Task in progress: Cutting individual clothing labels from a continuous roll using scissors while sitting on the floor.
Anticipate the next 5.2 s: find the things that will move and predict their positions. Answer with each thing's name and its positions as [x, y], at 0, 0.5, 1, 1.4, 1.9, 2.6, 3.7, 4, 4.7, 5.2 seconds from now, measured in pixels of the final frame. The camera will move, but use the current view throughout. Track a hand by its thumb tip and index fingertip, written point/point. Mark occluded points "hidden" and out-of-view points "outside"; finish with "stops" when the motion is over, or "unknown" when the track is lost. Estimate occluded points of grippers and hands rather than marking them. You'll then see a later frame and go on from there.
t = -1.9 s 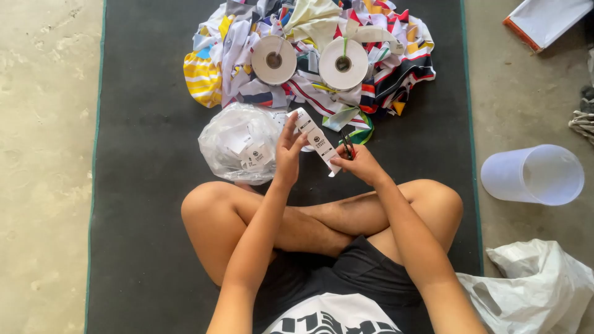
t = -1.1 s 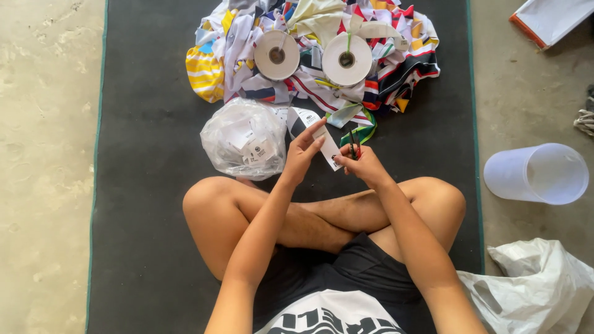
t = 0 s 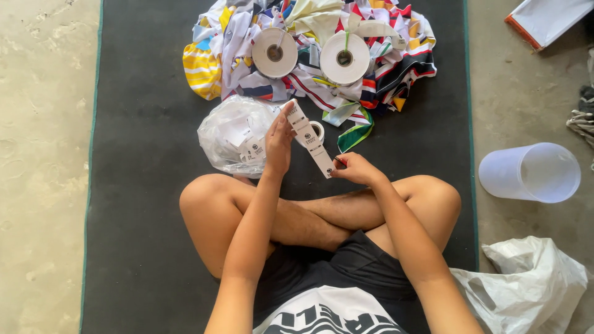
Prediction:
small black and red scissors: [341, 163] [340, 168] [351, 150] [382, 134] [364, 139] [360, 142] [349, 151] [350, 143] [338, 153] [336, 157]
small roll of printed white label strip: [310, 138] [312, 142] [328, 136] [321, 130] [323, 145] [332, 143] [312, 144] [317, 133] [311, 145] [312, 147]
left hand: [281, 119]/[289, 102] [286, 120]/[292, 105] [315, 138]/[292, 118] [344, 178]/[336, 142] [354, 179]/[349, 146] [326, 142]/[325, 130] [278, 127]/[282, 112] [310, 135]/[305, 119] [298, 129]/[308, 119] [302, 133]/[304, 118]
right hand: [330, 174]/[334, 172] [331, 178]/[338, 177] [334, 156]/[339, 157] [362, 137]/[366, 138] [346, 145]/[349, 147] [342, 151]/[343, 152] [336, 166]/[336, 168] [332, 155]/[335, 155] [324, 167]/[325, 165] [326, 172]/[327, 171]

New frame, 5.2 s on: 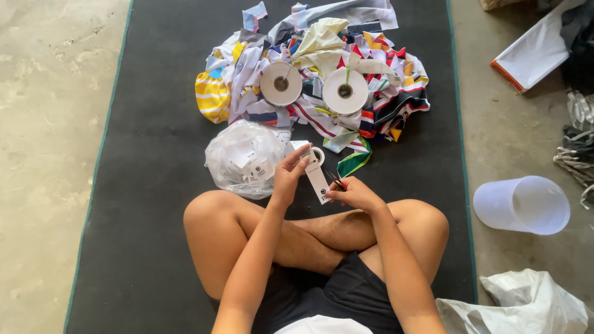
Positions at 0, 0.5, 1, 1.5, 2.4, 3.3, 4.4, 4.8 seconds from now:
small black and red scissors: [337, 182] [344, 183] [351, 163] [348, 165] [349, 165] [344, 164] [350, 167] [345, 170]
left hand: [306, 157]/[308, 143] [315, 167]/[308, 142] [320, 172]/[314, 145] [321, 175]/[318, 149] [323, 176]/[318, 150] [327, 177]/[326, 149] [332, 186]/[325, 148] [329, 183]/[321, 145]
right hand: [327, 195]/[328, 195] [334, 194]/[332, 191] [344, 171]/[346, 169] [336, 170]/[342, 167] [335, 168]/[336, 164] [338, 166]/[342, 161] [345, 164]/[352, 162] [341, 164]/[351, 156]

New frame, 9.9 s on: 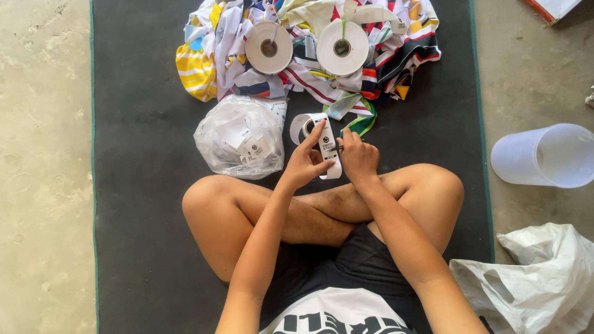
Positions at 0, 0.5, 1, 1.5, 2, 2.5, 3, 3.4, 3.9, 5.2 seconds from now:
small black and red scissors: [340, 148] [337, 148] [336, 149] [336, 149] [350, 140] [352, 145] [356, 146] [370, 147] [359, 153] [354, 142]
small roll of printed white label strip: [324, 141] [324, 142] [324, 142] [323, 140] [315, 130] [304, 129] [305, 130] [308, 138] stops
single white clothing label: hidden hidden hidden hidden [328, 167] [322, 163] [321, 158] [332, 133] [321, 144] [319, 144]
left hand: [333, 163]/[324, 119] [333, 163]/[324, 121] [332, 164]/[323, 120] [333, 164]/[323, 120] [331, 164]/[320, 118] [322, 157]/[308, 118] [320, 154]/[308, 121] [319, 169]/[313, 147] [297, 134]/[311, 137] [322, 148]/[317, 132]
right hand: [338, 140]/[347, 130] [335, 141]/[343, 131] [336, 141]/[342, 132] [338, 141]/[341, 134] [337, 142]/[335, 141] [325, 153]/[326, 153] [332, 148]/[331, 144] [343, 139]/[344, 135] [332, 146]/[332, 143] [329, 140]/[329, 136]

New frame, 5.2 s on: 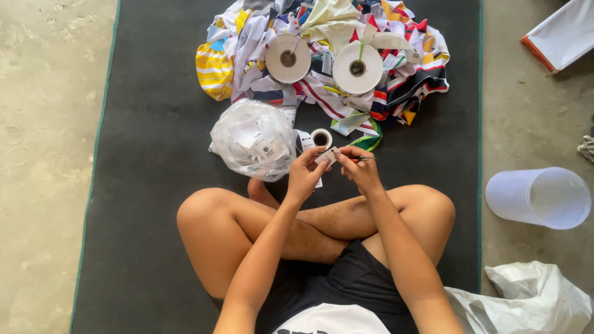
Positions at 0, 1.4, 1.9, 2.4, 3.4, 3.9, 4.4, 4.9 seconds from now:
small black and red scissors: [360, 160] [377, 155] [376, 156] [362, 156] [378, 153] [376, 153] [363, 154] [350, 163]
small roll of printed white label strip: [314, 144] [311, 149] [321, 144] [322, 138] [337, 159] [337, 158] [327, 152] [323, 153]
left hand: [329, 162]/[326, 145] [335, 174]/[319, 159] [328, 149]/[328, 140] [315, 139]/[320, 127] [339, 172]/[340, 155] [336, 173]/[334, 168] [325, 156]/[325, 151] [319, 153]/[317, 149]
right hand: [337, 155]/[337, 151] [357, 145]/[356, 145] [357, 147]/[357, 147] [342, 152]/[341, 151] [346, 148]/[349, 151] [342, 149]/[344, 150] [344, 151]/[345, 151] [327, 166]/[328, 163]

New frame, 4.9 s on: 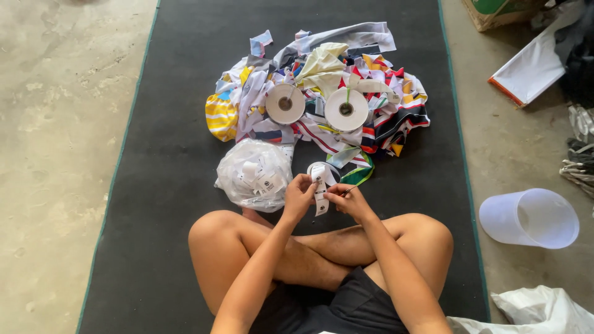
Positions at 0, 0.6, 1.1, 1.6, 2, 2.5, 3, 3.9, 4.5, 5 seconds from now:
small black and red scissors: [345, 192] [347, 194] [374, 167] [342, 182] [343, 182] [338, 185] stops
left hand: [316, 183]/[315, 180] [323, 192]/[312, 162] [319, 184]/[314, 162] [329, 192]/[324, 165] [329, 196]/[326, 166] stops
right hand: [325, 195]/[325, 193] [328, 196]/[328, 195] [358, 161]/[359, 162] [335, 178]/[343, 182] [340, 176]/[351, 182] [333, 179]/[348, 185] stops

